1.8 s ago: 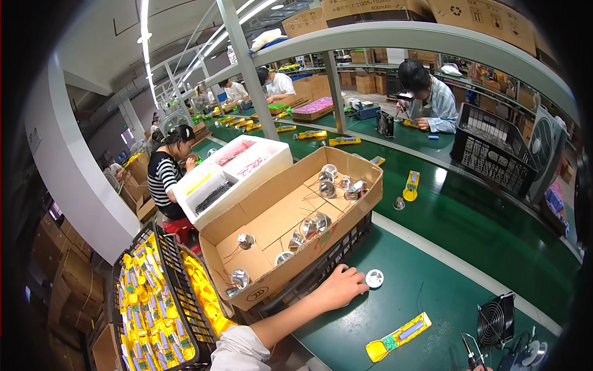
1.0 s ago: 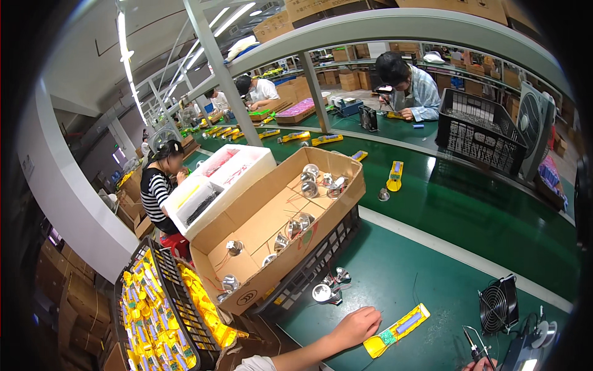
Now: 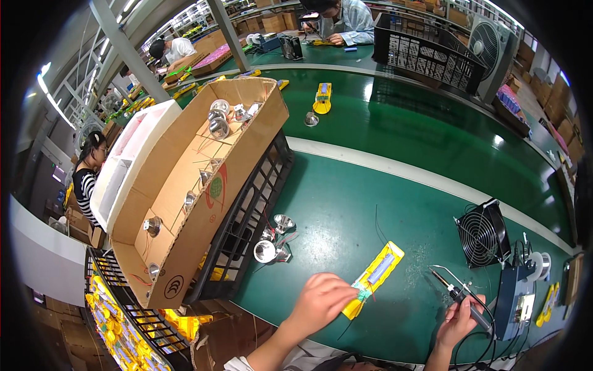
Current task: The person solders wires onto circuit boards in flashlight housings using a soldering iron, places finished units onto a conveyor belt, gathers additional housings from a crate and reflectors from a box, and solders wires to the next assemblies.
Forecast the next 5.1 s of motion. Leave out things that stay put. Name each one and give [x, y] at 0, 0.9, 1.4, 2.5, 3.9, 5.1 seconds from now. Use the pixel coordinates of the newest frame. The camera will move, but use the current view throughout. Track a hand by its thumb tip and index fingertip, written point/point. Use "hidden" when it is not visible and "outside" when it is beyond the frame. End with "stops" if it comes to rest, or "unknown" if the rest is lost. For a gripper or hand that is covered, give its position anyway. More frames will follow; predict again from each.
soldering iron: [461, 298] [461, 292] [468, 309] [425, 306] [424, 307] [444, 319]
left hand: [348, 297]/[354, 291] [365, 302]/[371, 296] [352, 309]/[352, 306] [360, 311]/[357, 309] [358, 312]/[355, 308] [348, 326]/[351, 320]
right hand: [470, 298]/[469, 298] [466, 290]/[465, 291] [470, 302]/[469, 304] [425, 302]/[436, 301] [424, 302]/[436, 301] [449, 318]/[459, 312]

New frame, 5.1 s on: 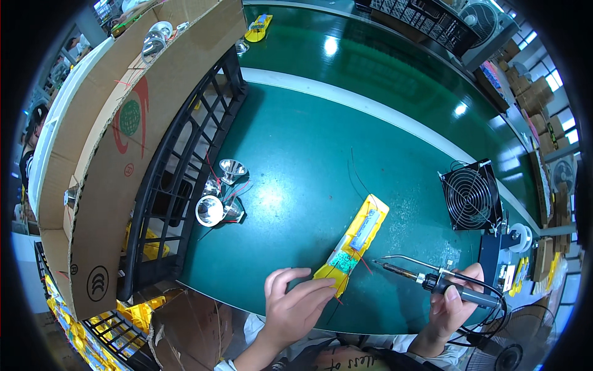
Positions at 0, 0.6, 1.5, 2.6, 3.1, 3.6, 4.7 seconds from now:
soldering iron: [443, 287] [432, 297] hidden [413, 290] [426, 291] [436, 291] [458, 265]
yellow flashlight housing with circuit board: [355, 243] [353, 243] [352, 239] hidden [354, 239] [357, 242] [334, 76]
left hand: [325, 297]/[329, 290] [334, 289]/[336, 282] [336, 284]/[334, 281] unknown
right hand: [452, 287]/[457, 279] [436, 296]/[448, 291] unknown

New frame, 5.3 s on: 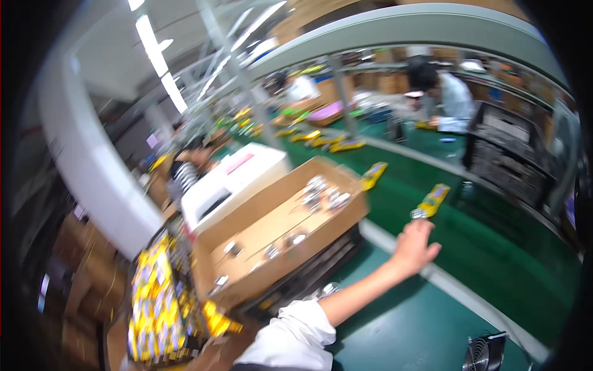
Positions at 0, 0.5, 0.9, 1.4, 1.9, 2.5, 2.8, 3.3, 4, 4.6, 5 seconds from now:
yellow flashlight housing with circuit board: hidden hidden hidden hidden hidden [150, 249] [184, 260] [363, 363] [356, 349] [356, 345] [362, 346]
left hand: [433, 247]/[427, 227] [165, 297]/[164, 296] [171, 255]/[160, 262] [169, 266]/[160, 273] [178, 267]/[172, 268] [158, 259]/[150, 253] [189, 281]/[178, 273] [337, 356]/[342, 351] [354, 350]/[366, 351] outside/[336, 361] outside
right hand: outside outside outside [437, 370]/outside outside outside outside outside outside outside outside

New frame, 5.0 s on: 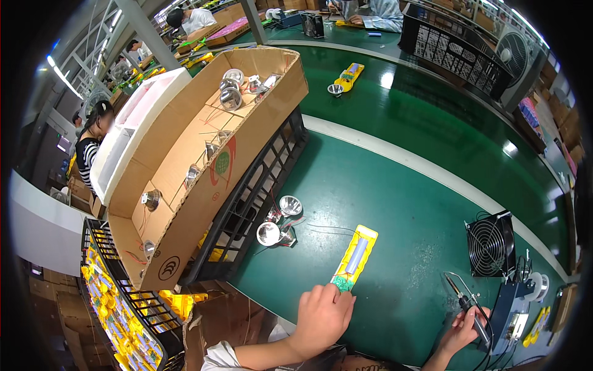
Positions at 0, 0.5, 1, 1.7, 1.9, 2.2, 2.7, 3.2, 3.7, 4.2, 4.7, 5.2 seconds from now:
soldering iron: [470, 309] [469, 305] [468, 306] [469, 304] [468, 304] [469, 308] [435, 320] [408, 317] [405, 314] [405, 314] [404, 316] [411, 317]
silver reflector with wires: [287, 237] [287, 237] [296, 241] [307, 290] [310, 283] [308, 293] [305, 309] hidden hidden hidden hidden hidden
left hand: [350, 302]/[344, 302] [356, 304]/[350, 305] [303, 258]/[295, 246] [308, 286]/[295, 266] [318, 276]/[304, 271] [306, 275]/[303, 273] [322, 297]/[318, 297] [339, 304]/[336, 304] [340, 303]/[337, 303] [339, 304]/[336, 303] [339, 303]/[336, 304] [336, 304]/[332, 300]
right hand: [475, 308]/[474, 311] [474, 306]/[473, 306] [475, 306]/[473, 306] [475, 305]/[473, 307] [475, 305]/[473, 307] [474, 308]/[473, 310] [444, 319]/[448, 318] [409, 314]/[420, 315] [405, 312]/[417, 312] [404, 312]/[416, 312] [404, 313]/[415, 312] [413, 315]/[423, 313]

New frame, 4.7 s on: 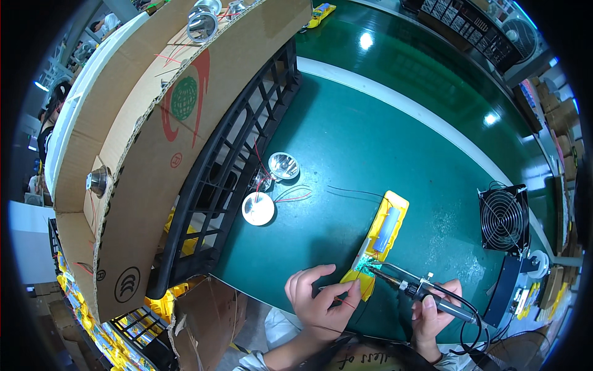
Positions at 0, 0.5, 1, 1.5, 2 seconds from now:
soldering iron: [426, 296] [435, 298] [459, 286] [462, 286] [467, 286]
left hand: [350, 284]/[348, 287] [347, 286]/[344, 283] [448, 338]/[434, 333] [461, 330]/[465, 318] [404, 363]/[411, 353]
right hand: [428, 294]/[437, 290] [440, 297]/[445, 291] [459, 288]/[462, 286] [471, 283]/[472, 284] [474, 285]/[474, 283]

